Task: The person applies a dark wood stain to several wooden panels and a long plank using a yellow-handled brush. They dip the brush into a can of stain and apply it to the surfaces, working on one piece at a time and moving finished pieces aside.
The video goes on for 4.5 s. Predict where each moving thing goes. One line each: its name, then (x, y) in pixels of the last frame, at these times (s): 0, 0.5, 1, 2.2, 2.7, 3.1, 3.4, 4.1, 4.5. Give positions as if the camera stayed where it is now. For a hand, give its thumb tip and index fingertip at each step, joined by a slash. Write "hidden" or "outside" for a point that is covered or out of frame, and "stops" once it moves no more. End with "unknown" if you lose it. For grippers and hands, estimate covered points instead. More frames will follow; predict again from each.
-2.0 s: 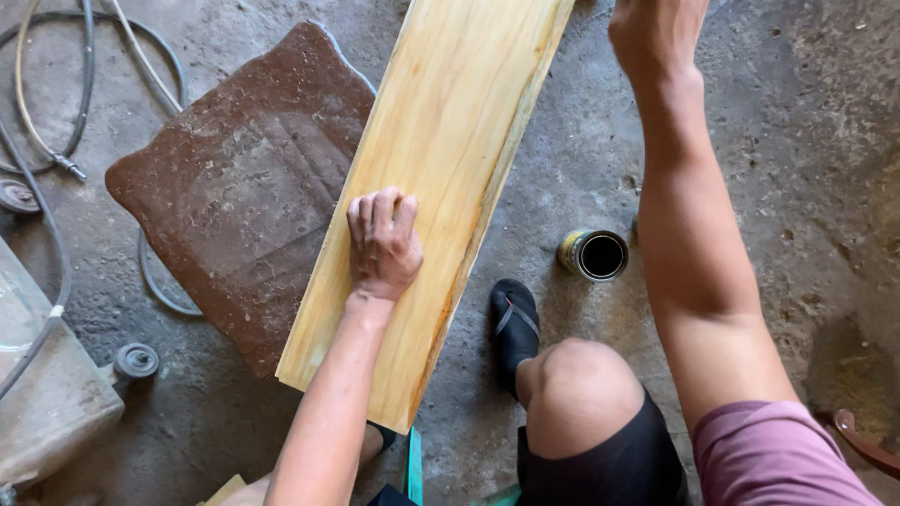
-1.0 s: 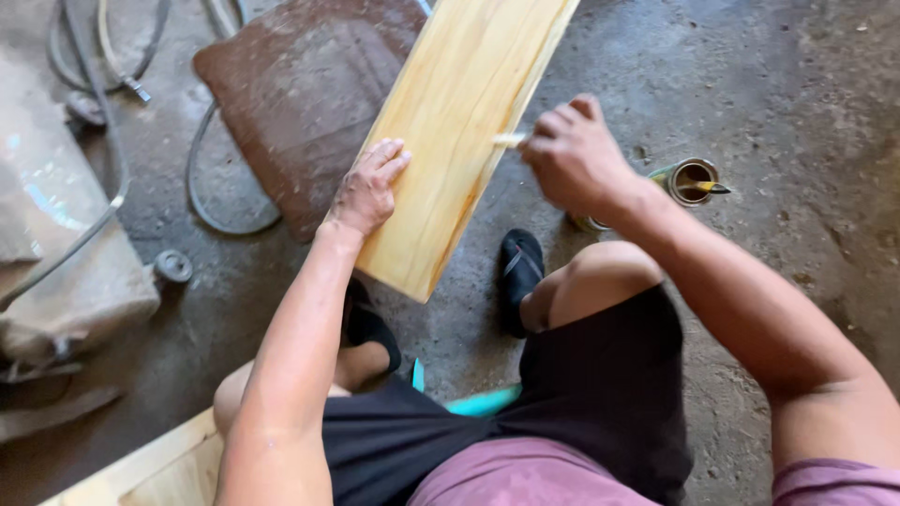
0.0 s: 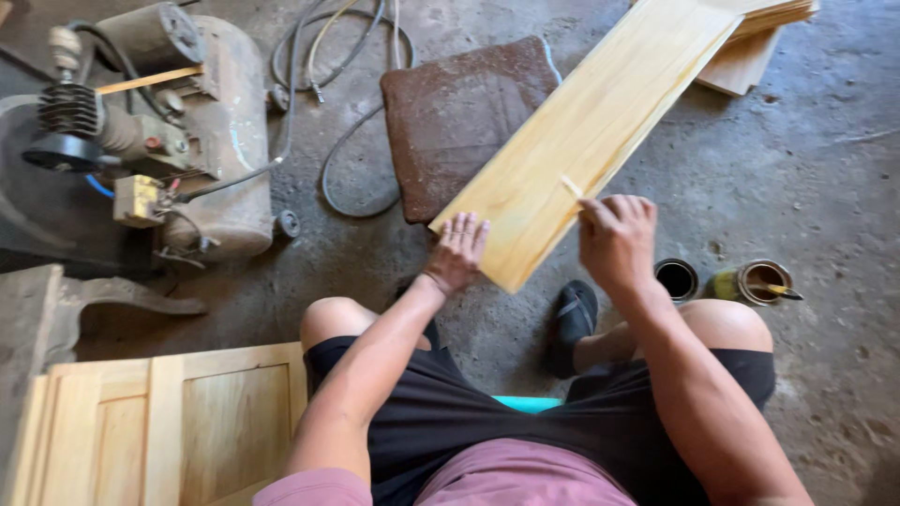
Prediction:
long wooden plank: (598, 124) (513, 110) (537, 141) (658, 72) (648, 60) (641, 51) (636, 45) (648, 32) (688, 35)
yellow-handled paintbrush: (582, 197) (650, 160) (584, 169) (705, 277) (683, 294) (699, 323) (727, 261) (753, 161) (817, 70)
left hand: (473, 246)/(483, 219) (486, 255)/(485, 243) (453, 256)/(451, 240) (625, 26)/(624, 17) unknown
right hand: (584, 213)/(582, 204) (669, 178)/(667, 167) (607, 175)/(603, 167) (706, 279)/(709, 278) (686, 297)/(688, 296) (716, 337)/(715, 335) (742, 286)/(743, 280) (751, 171)/(760, 165) (829, 88)/(843, 85)

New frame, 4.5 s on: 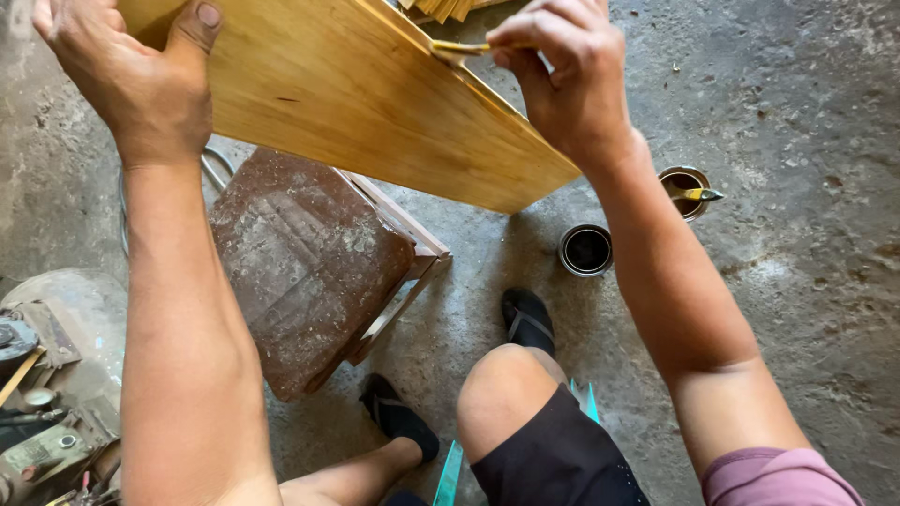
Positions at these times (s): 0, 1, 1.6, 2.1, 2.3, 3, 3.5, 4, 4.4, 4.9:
long wooden plank: (345, 91) (339, 93) (336, 100) (347, 101) (355, 115) (326, 90) (317, 80) (315, 87) (333, 94) (325, 92)
yellow-handled paintbrush: (467, 49) (557, 132) (570, 141) (601, 220) (588, 234) (624, 195) (447, 96) (349, 33) (497, 115) (410, 22)
left hand: (208, 38)/outside (168, 38)/(172, 27) (199, 59)/(196, 41) (210, 73)/(191, 49) (220, 78)/(194, 54) (204, 52)/(107, 6) (204, 46)/(105, 5) (215, 34)/outside (214, 27)/outside (255, 15)/outside
right hand: (501, 51)/(504, 44) (581, 144)/(581, 137) (598, 165)/(599, 158) (611, 228)/(614, 224) (583, 235)/(585, 231) (643, 217)/(647, 203) (467, 130)/(473, 113) (406, 81)/(405, 60) (520, 122)/(518, 109) (449, 40)/(446, 28)

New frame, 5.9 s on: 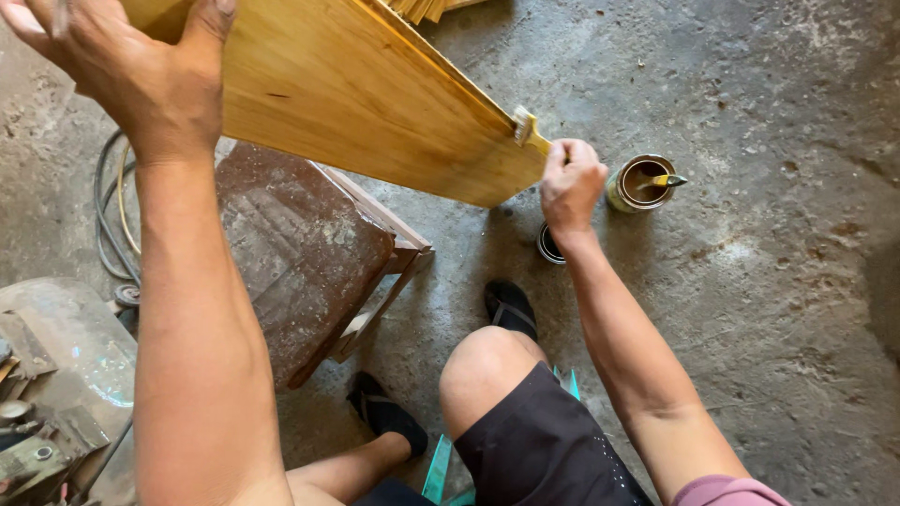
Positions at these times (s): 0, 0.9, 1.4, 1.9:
long wooden plank: (337, 91) hidden hidden (307, 103)
yellow-handled paintbrush: (539, 139) (577, 161) (570, 167) (559, 158)
right hand: (559, 139)/(559, 145) (598, 165)/(599, 165) (592, 172)/(591, 174) (567, 156)/(568, 159)

